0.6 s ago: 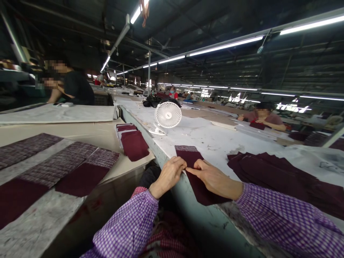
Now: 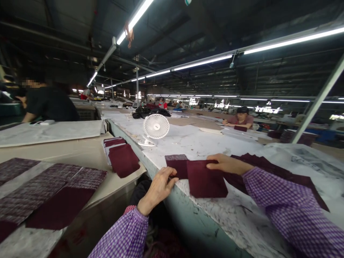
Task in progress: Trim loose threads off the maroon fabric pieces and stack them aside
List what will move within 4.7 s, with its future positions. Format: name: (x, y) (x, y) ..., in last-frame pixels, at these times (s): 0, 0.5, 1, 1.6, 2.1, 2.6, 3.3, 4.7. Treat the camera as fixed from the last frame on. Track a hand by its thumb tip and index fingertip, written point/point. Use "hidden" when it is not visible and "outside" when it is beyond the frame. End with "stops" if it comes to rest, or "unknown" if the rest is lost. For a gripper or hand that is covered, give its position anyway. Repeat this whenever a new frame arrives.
maroon fabric pocket piece: (206, 179) (254, 167) (254, 167) (254, 167) (254, 167) (254, 167) hidden hidden
maroon fabric pocket piece: (177, 166) (177, 166) (179, 162) (182, 163) (166, 158) (151, 153) (188, 178) (200, 196)
left hand: (177, 178)/(177, 176) (188, 176)/(188, 179) (185, 171)/(186, 172) (175, 159)/(175, 163) unknown
right hand: (207, 166)/(208, 169) (243, 151)/(239, 149) (191, 167)/(187, 167) (192, 170)/(188, 168) (183, 167)/(182, 165) (190, 166)/(187, 161) (199, 170)/(194, 174) (209, 176)/(205, 176)

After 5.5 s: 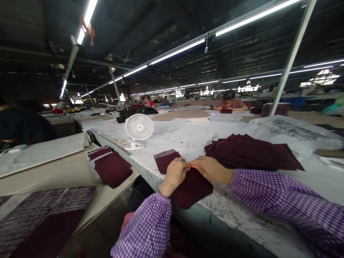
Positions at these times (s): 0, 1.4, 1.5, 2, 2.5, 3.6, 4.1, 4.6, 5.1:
maroon fabric pocket piece: (192, 188) (186, 190) (185, 190) (183, 189) (184, 190) (235, 147) stops
maroon fabric pocket piece: (166, 160) (166, 160) (166, 160) (166, 160) (166, 160) (166, 160) (169, 157) (169, 159) (124, 149)
left hand: (188, 168)/(193, 169) (174, 172)/(176, 173) (171, 172)/(173, 174) (165, 174)/(168, 177) (166, 174)/(167, 173) (166, 166)/(168, 166) (163, 160)/(164, 160) (164, 153)/(163, 156) (124, 147)/(127, 150)
right hand: (193, 168)/(192, 172) (194, 168)/(178, 172) (192, 169)/(177, 172) (190, 169)/(172, 173) (185, 172)/(171, 170) (241, 146)/(238, 138) (190, 150)/(185, 149) (175, 157)/(173, 157) (176, 158)/(173, 154)

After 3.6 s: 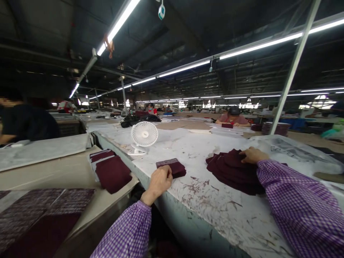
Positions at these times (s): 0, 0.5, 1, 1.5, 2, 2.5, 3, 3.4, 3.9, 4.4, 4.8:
maroon fabric pocket piece: (173, 168) (172, 166) (172, 168) (131, 154) (187, 185) (188, 194) stops
left hand: (168, 175)/(171, 175) (167, 169)/(168, 169) (167, 162)/(166, 164) (131, 152)/(132, 155) (196, 196)/(195, 199) (188, 173)/(190, 174) (187, 173)/(188, 176) (188, 172)/(190, 173) (189, 174)/(195, 176) stops
right hand: (243, 162)/(240, 154) (193, 161)/(188, 160) (177, 167)/(175, 166) (179, 168)/(175, 163) (193, 184)/(189, 169) (195, 181)/(190, 171) (196, 175)/(198, 177) (198, 169)/(197, 171) (200, 174)/(196, 175) (197, 173)/(191, 174) (197, 173)/(192, 174)

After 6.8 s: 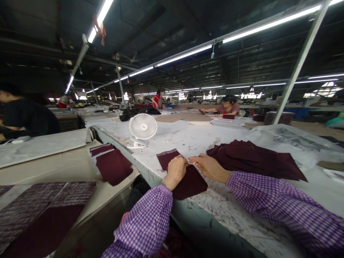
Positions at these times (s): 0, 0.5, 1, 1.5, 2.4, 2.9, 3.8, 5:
maroon fabric pocket piece: (189, 183) (189, 183) (188, 183) (181, 180) (200, 181) (202, 184) (197, 183) (199, 184)
left hand: (186, 164)/(189, 166) (188, 165)/(189, 167) (179, 167)/(181, 170) (171, 167)/(173, 171) (183, 169)/(186, 171) (184, 169)/(187, 172) (182, 170)/(184, 174) (182, 173)/(185, 175)
right hand: (196, 164)/(191, 164) (195, 168)/(193, 169) (195, 169)/(195, 174) unknown

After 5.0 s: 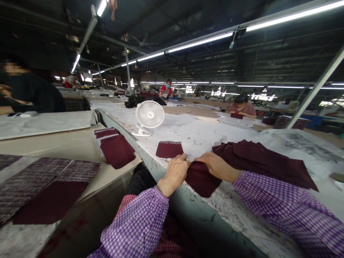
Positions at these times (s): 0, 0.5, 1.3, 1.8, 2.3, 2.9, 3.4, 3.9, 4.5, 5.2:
maroon fabric pocket piece: (203, 178) (202, 179) (198, 178) (196, 181) (197, 183) (196, 182) (200, 178) (249, 153) stops
maroon fabric pocket piece: (169, 150) (169, 150) (169, 150) (169, 150) (169, 150) (169, 150) (169, 150) (169, 150) (182, 158) (176, 150)
left hand: (186, 165)/(189, 168) (186, 164)/(188, 167) (178, 166)/(181, 169) (180, 166)/(181, 169) (176, 165)/(176, 166) (171, 161)/(175, 166) (171, 160)/(173, 157) (173, 155)/(175, 157) (185, 159)/(184, 156) (168, 139)/(167, 146)
right hand: (208, 163)/(193, 161) (205, 165)/(190, 165) (202, 159)/(192, 156) (194, 167)/(183, 167) (196, 168)/(181, 167) (193, 168)/(174, 168) (196, 164)/(193, 162) unknown

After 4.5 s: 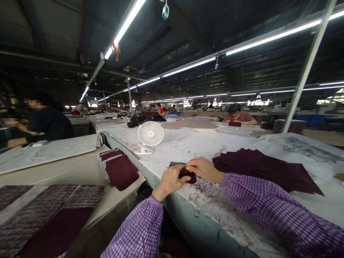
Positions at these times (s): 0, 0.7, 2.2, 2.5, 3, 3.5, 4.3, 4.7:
maroon fabric pocket piece: (184, 173) (177, 166) (183, 170) (181, 165) (183, 171) (227, 131) (190, 193) (190, 194)
left hand: (186, 174)/(185, 170) (169, 156)/(169, 162) (180, 174)/(181, 170) (177, 169)/(179, 170) (177, 172)/(178, 170) (178, 170)/(177, 165) (179, 181)/(176, 171) (178, 169)/(175, 164)
right hand: (189, 167)/(187, 170) (188, 174)/(190, 171) (168, 161)/(167, 160) (173, 147)/(171, 148) (170, 158)/(172, 159) (212, 121)/(214, 125) (193, 171)/(187, 164) (196, 181)/(189, 167)

